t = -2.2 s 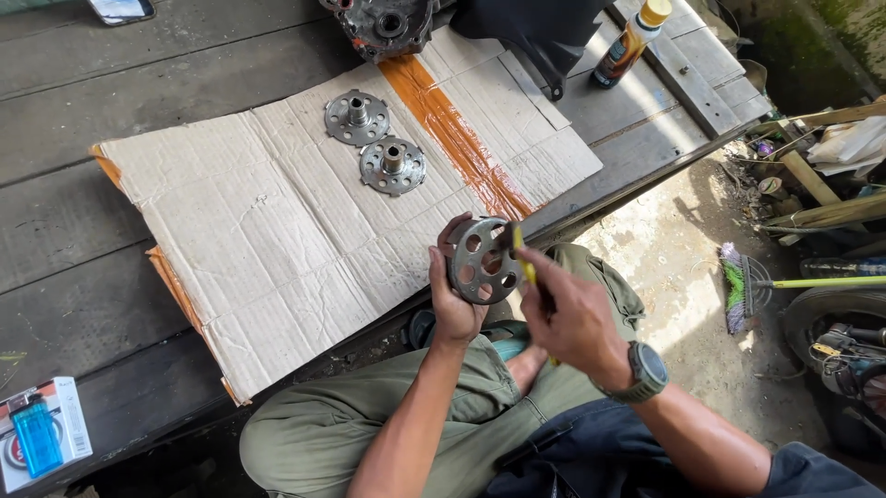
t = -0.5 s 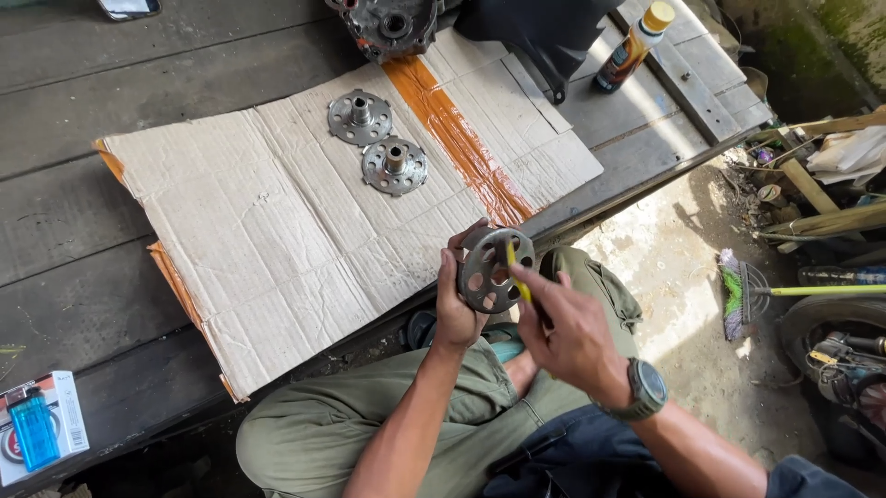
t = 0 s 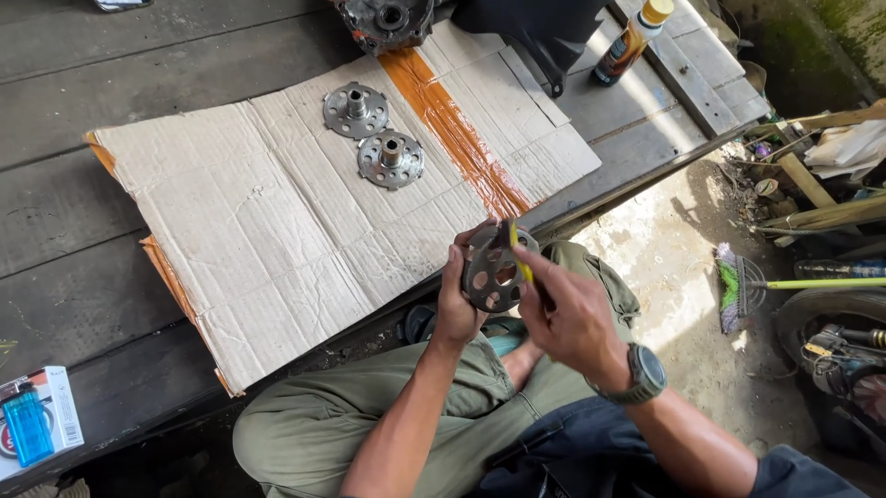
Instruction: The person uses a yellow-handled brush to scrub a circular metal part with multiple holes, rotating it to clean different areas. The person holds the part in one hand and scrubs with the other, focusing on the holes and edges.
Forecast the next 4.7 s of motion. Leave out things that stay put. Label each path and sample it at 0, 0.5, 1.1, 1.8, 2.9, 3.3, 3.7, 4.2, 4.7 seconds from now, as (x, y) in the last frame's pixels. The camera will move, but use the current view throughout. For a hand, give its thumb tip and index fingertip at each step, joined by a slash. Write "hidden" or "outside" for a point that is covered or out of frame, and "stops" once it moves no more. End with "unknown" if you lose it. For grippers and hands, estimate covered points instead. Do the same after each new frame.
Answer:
round perforated metal clutch bell: (498, 270) (491, 267) (491, 268) (497, 271) (493, 261) (494, 262) (501, 266) (494, 262) (485, 256)
yellow-handled brush: (527, 274) (554, 253) (524, 278) (540, 254) (525, 270) (523, 269) (516, 268) (525, 266) (548, 259)
left hand: (451, 248)/(487, 223) (435, 242)/(482, 213) (446, 246)/(490, 216) (455, 235)/(503, 239) (437, 242)/(492, 209) (445, 243)/(492, 209) (457, 241)/(498, 213) (447, 236)/(495, 208) (431, 238)/(481, 201)
right hand: (525, 289)/(511, 253) (558, 267)/(551, 220) (523, 292)/(511, 252) (534, 265)/(524, 224) (537, 285)/(518, 264) (538, 282)/(517, 271) (531, 280)/(510, 269) (540, 279)/(520, 268) (556, 271)/(537, 257)

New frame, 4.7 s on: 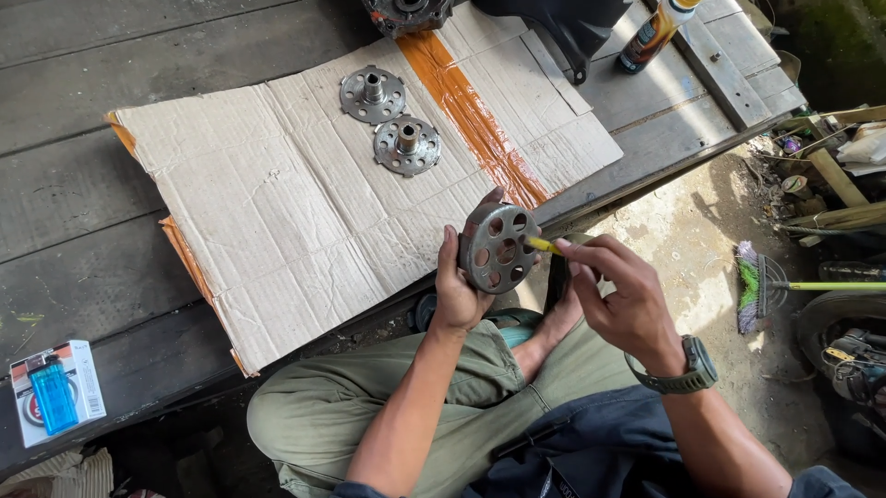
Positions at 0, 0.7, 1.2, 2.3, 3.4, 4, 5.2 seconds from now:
round perforated metal clutch bell: (500, 248) (503, 248) (505, 251) (480, 247) stops
yellow-handled brush: (565, 252) (544, 266) (527, 286) (556, 263) (558, 257) (589, 231) (595, 221)
left hand: (446, 227)/(497, 191) (456, 231)/(499, 192) (459, 230)/(504, 194) (421, 231)/(478, 190) (419, 232)/(475, 188) (431, 234)/(484, 192) (423, 234)/(483, 187)
right hand: (573, 265)/(554, 250) (552, 277)/(539, 266) (534, 296)/(518, 289) (566, 275)/(551, 261) (567, 272)/(553, 259) (596, 239)/(579, 228) (597, 227)/(581, 213)

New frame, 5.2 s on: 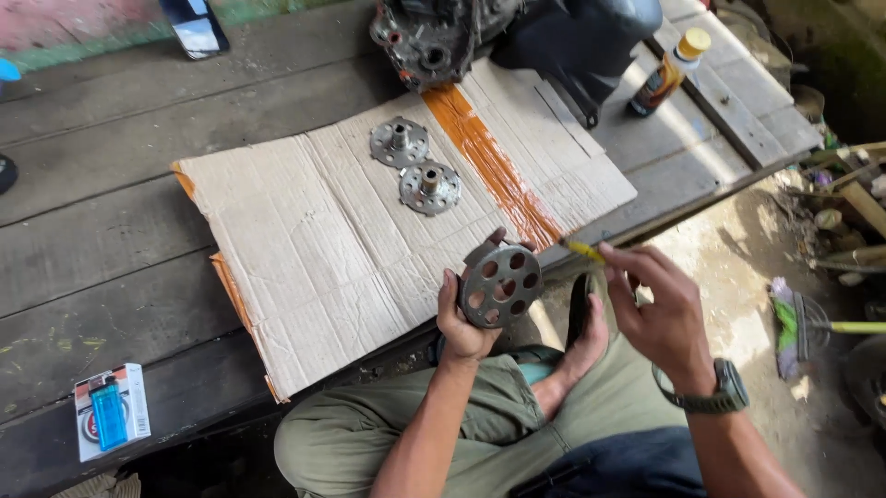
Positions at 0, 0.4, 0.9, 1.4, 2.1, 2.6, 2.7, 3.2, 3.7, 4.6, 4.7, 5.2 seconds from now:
round perforated metal clutch bell: (500, 284) (505, 286) (519, 290) (510, 285) stops
yellow-handled brush: (606, 260) (586, 269) (588, 289) (577, 278) (588, 269) stops
left hand: (444, 270)/(500, 228) (454, 273)/(507, 233) (473, 279)/(511, 234) (454, 272)/(504, 227) stops
right hand: (609, 266)/(592, 253) (593, 288)/(586, 266) (588, 302)/(577, 277) (585, 293)/(571, 273) (595, 290)/(583, 263) (591, 290)/(577, 263) (591, 291)/(578, 263) (592, 288)/(577, 260) stops

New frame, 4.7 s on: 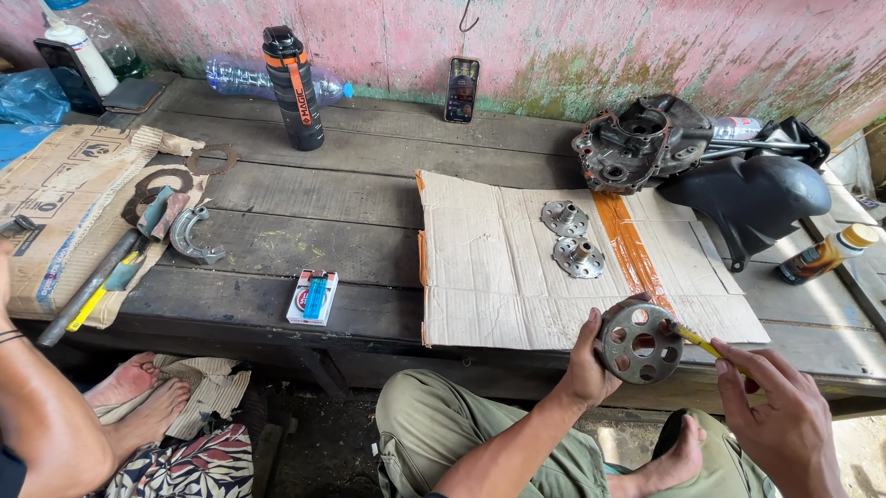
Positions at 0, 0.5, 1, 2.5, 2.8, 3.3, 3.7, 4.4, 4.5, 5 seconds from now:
yellow-handled brush: (714, 351) (716, 352) (712, 349) (712, 350) (712, 352) (704, 349) (698, 364) (716, 374) (706, 373) (707, 369)
right hand: (720, 370)/(712, 343) (722, 369)/(714, 344) (719, 367)/(710, 341) (720, 365)/(710, 341) (719, 365)/(708, 342) (711, 364)/(699, 340) (700, 376)/(692, 355) (710, 382)/(706, 366) (705, 384)/(698, 364) (703, 379)/(696, 364)

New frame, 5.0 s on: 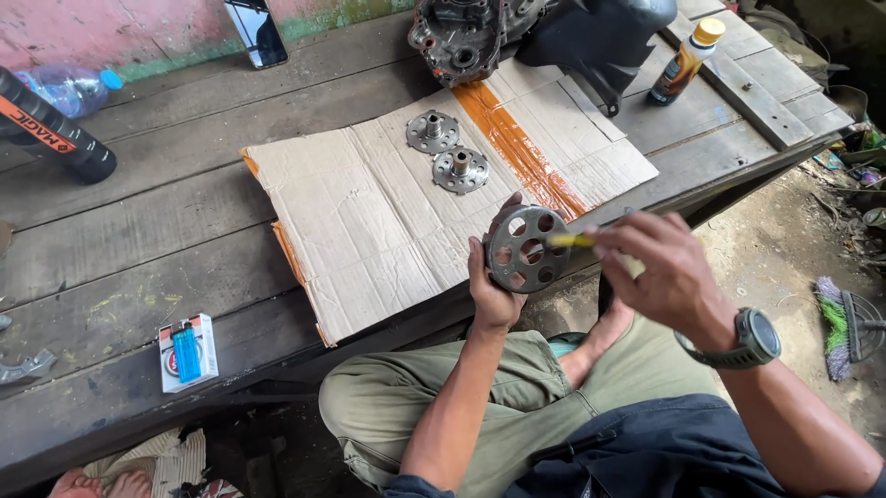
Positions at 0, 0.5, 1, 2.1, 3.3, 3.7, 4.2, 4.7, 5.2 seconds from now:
round perforated metal clutch bell: (527, 248) (523, 248) (521, 250) (532, 256) (537, 259) (528, 249) (526, 247) (505, 253) (511, 252)
yellow-handled brush: (598, 241) (613, 226) (615, 225) (577, 243) (586, 241) (617, 223) (589, 250) (632, 216) (569, 231)
left hand: (473, 236)/(516, 197) (467, 237)/(510, 197) (466, 241)/(507, 193) (487, 245)/(523, 199) (489, 244)/(527, 196) (504, 268)/(502, 195) (508, 271)/(500, 194) (452, 250)/(493, 198) (460, 249)/(489, 198)
right hand: (597, 252)/(587, 241) (610, 232)/(606, 230) (608, 234)/(603, 230) (565, 250)/(575, 248) (575, 254)/(584, 251) (600, 226)/(599, 211) (577, 259)/(580, 256) (620, 218)/(624, 212) (563, 240)/(568, 235)

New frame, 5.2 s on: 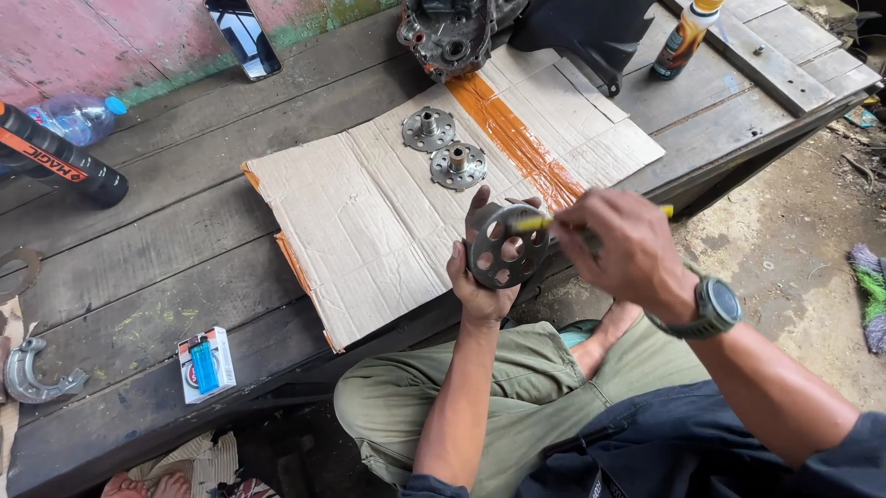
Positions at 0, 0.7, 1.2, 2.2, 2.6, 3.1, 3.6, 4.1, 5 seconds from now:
round perforated metal clutch bell: (508, 245) (526, 249) (525, 250) (526, 252) (520, 251) (513, 244) (498, 238) stops
yellow-handled brush: (565, 220) (573, 228) (576, 223) (586, 209) (624, 199) (598, 218) (612, 210) (599, 236) (561, 254)
left hand: (456, 245)/(482, 192) (472, 231)/(515, 191) (468, 231)/(514, 195) (470, 230)/(517, 199) (469, 238)/(515, 199) (454, 236)/(497, 194) (436, 234)/(482, 189) (435, 235)/(482, 199) (437, 233)/(492, 205)
right hand: (560, 230)/(564, 224) (562, 237)/(572, 236) (570, 235)/(580, 239) (575, 217)/(588, 222) (608, 204)/(616, 196) (591, 228)/(588, 224) (596, 216)/(588, 202) (589, 241)/(583, 226) (554, 266)/(558, 266)

